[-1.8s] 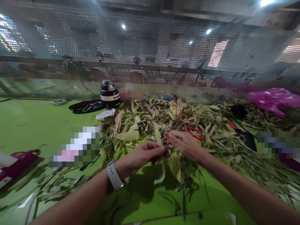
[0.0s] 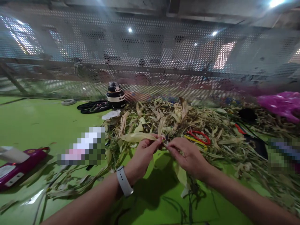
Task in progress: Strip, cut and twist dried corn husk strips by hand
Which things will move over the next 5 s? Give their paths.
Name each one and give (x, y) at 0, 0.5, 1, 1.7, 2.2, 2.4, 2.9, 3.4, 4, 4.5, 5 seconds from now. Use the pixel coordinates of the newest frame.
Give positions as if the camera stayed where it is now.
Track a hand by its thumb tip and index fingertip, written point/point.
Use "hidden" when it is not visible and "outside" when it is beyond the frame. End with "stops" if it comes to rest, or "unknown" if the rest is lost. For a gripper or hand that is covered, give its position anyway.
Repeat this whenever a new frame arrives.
bunch of dried corn husk strips: (162, 139) (163, 139) (163, 140) (171, 148) (163, 140) (163, 140) (163, 147) (172, 146) (168, 149) (169, 149) (170, 142)
left hand: (165, 139)/(164, 142) (164, 138)/(164, 137) (167, 141)/(165, 140) (173, 153)/(172, 156) (167, 142)/(166, 145) (168, 142)/(164, 148) (172, 154)/(166, 159) (178, 156)/(175, 166) (171, 149)/(171, 156) (172, 149)/(174, 154) (169, 145)/(172, 149)
right hand: (168, 147)/(168, 152) (165, 153)/(164, 152) (163, 154)/(165, 161) (173, 136)/(175, 145) (166, 147)/(164, 151) (166, 147)/(167, 154) (171, 148)/(169, 138) (171, 142)/(170, 144) (172, 139)/(181, 150) (178, 132)/(184, 143) (182, 133)/(182, 134)

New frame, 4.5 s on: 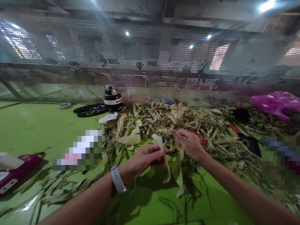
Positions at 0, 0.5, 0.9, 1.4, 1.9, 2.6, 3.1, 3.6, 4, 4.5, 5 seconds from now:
bunch of dried corn husk strips: (164, 150) (165, 143) (160, 139) (163, 143) (162, 142) (155, 139) (160, 142) (163, 143) (159, 140) (156, 139) (164, 143)
left hand: (167, 150)/(169, 155) (164, 146)/(168, 150) (161, 142)/(163, 144) (165, 147)/(164, 147) (163, 146)/(165, 147) (157, 138)/(155, 135) (160, 146)/(162, 140) (160, 145)/(162, 144) (160, 141)/(159, 141) (156, 140)/(156, 140) (161, 148)/(166, 147)
right hand: (173, 133)/(179, 143) (177, 134)/(177, 135) (165, 144)/(170, 153) (169, 139)/(167, 140) (174, 136)/(175, 132) (159, 158)/(160, 159) (169, 143)/(168, 143) (165, 146)/(165, 147) (163, 143)/(165, 139) (162, 155)/(161, 153) (170, 141)/(168, 143)

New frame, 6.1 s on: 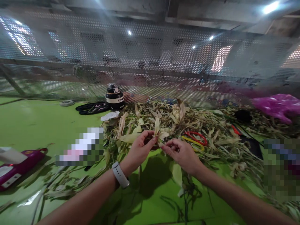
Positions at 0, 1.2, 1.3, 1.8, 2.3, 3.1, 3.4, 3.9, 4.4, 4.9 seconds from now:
bunch of dried corn husk strips: (158, 137) (165, 144) (166, 144) (167, 145) (164, 144) (166, 143) (162, 143) (167, 152) (173, 164) (166, 148)
left hand: (161, 138)/(159, 137) (165, 146)/(166, 152) (166, 147)/(167, 149) (166, 147)/(167, 146) (163, 143)/(163, 143) (164, 151)/(165, 141) (163, 153)/(161, 128) (168, 157)/(169, 161) (175, 163)/(173, 175) (172, 152)/(168, 162)
right hand: (164, 146)/(166, 148) (169, 141)/(170, 144) (169, 141)/(171, 145) (169, 138)/(171, 142) (171, 144)/(167, 141) (164, 150)/(164, 135) (164, 149)/(164, 145) (166, 145)/(168, 145) (167, 140)/(170, 141) (173, 135)/(174, 142)

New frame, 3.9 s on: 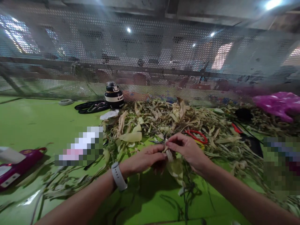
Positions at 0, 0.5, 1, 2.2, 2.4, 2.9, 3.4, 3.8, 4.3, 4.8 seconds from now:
bunch of dried corn husk strips: (167, 151) (173, 163) (166, 147) (159, 138) (160, 140) (163, 144) (164, 144) (166, 152) (170, 156) (165, 147)
left hand: (168, 156)/(169, 160) (175, 162)/(173, 174) (172, 151)/(168, 161) (159, 134)/(159, 133) (164, 138)/(163, 141) (167, 145)/(162, 151) (171, 148)/(167, 156) (171, 158)/(169, 164) (177, 162)/(168, 171) (170, 152)/(169, 159)
right hand: (166, 144)/(168, 144) (167, 139)/(170, 140) (173, 134)/(174, 141) (164, 150)/(166, 157) (173, 133)/(173, 150) (172, 136)/(175, 145) (167, 141)/(167, 144) (168, 147)/(167, 129) (170, 141)/(168, 142) (169, 140)/(176, 147)

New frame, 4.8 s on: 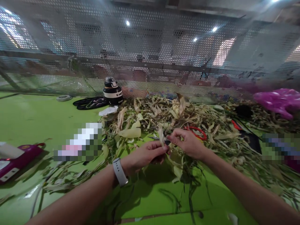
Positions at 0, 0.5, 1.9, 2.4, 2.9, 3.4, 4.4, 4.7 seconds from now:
bunch of dried corn husk strips: (164, 143) (161, 140) (158, 136) (165, 143) (165, 139) (167, 153) (165, 143) (161, 133)
left hand: (169, 147)/(168, 154) (162, 135)/(167, 137) (160, 134)/(159, 138) (168, 146)/(163, 156) (165, 139)/(165, 145) (175, 159)/(171, 169) (166, 142)/(167, 148) (161, 134)/(164, 132)
right hand: (168, 136)/(175, 143) (172, 135)/(174, 141) (164, 143)/(168, 151) (167, 135)/(173, 150) (169, 132)/(170, 143) (166, 141)/(162, 138) (173, 131)/(177, 137) (169, 140)/(169, 143)

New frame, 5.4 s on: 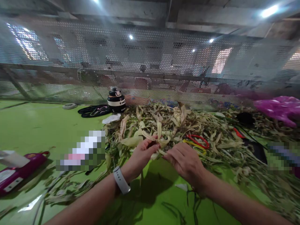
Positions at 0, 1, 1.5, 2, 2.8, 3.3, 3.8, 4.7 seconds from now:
bunch of dried corn husk strips: (158, 144) (166, 146) (164, 146) (160, 143) (167, 148) (167, 145) (161, 144) (162, 144)
left hand: (164, 145)/(164, 142) (168, 149)/(170, 146) (167, 150)/(164, 146) (163, 145)/(162, 146) (163, 150)/(166, 145) (166, 145)/(162, 144) (162, 143)/(159, 142) (162, 148)/(163, 143)
right hand: (165, 156)/(168, 158) (170, 148)/(169, 147) (172, 142)/(172, 137) (168, 154)/(166, 153) (169, 147)/(170, 150) (170, 144)/(169, 146) (168, 156)/(162, 155) (165, 139)/(168, 144)

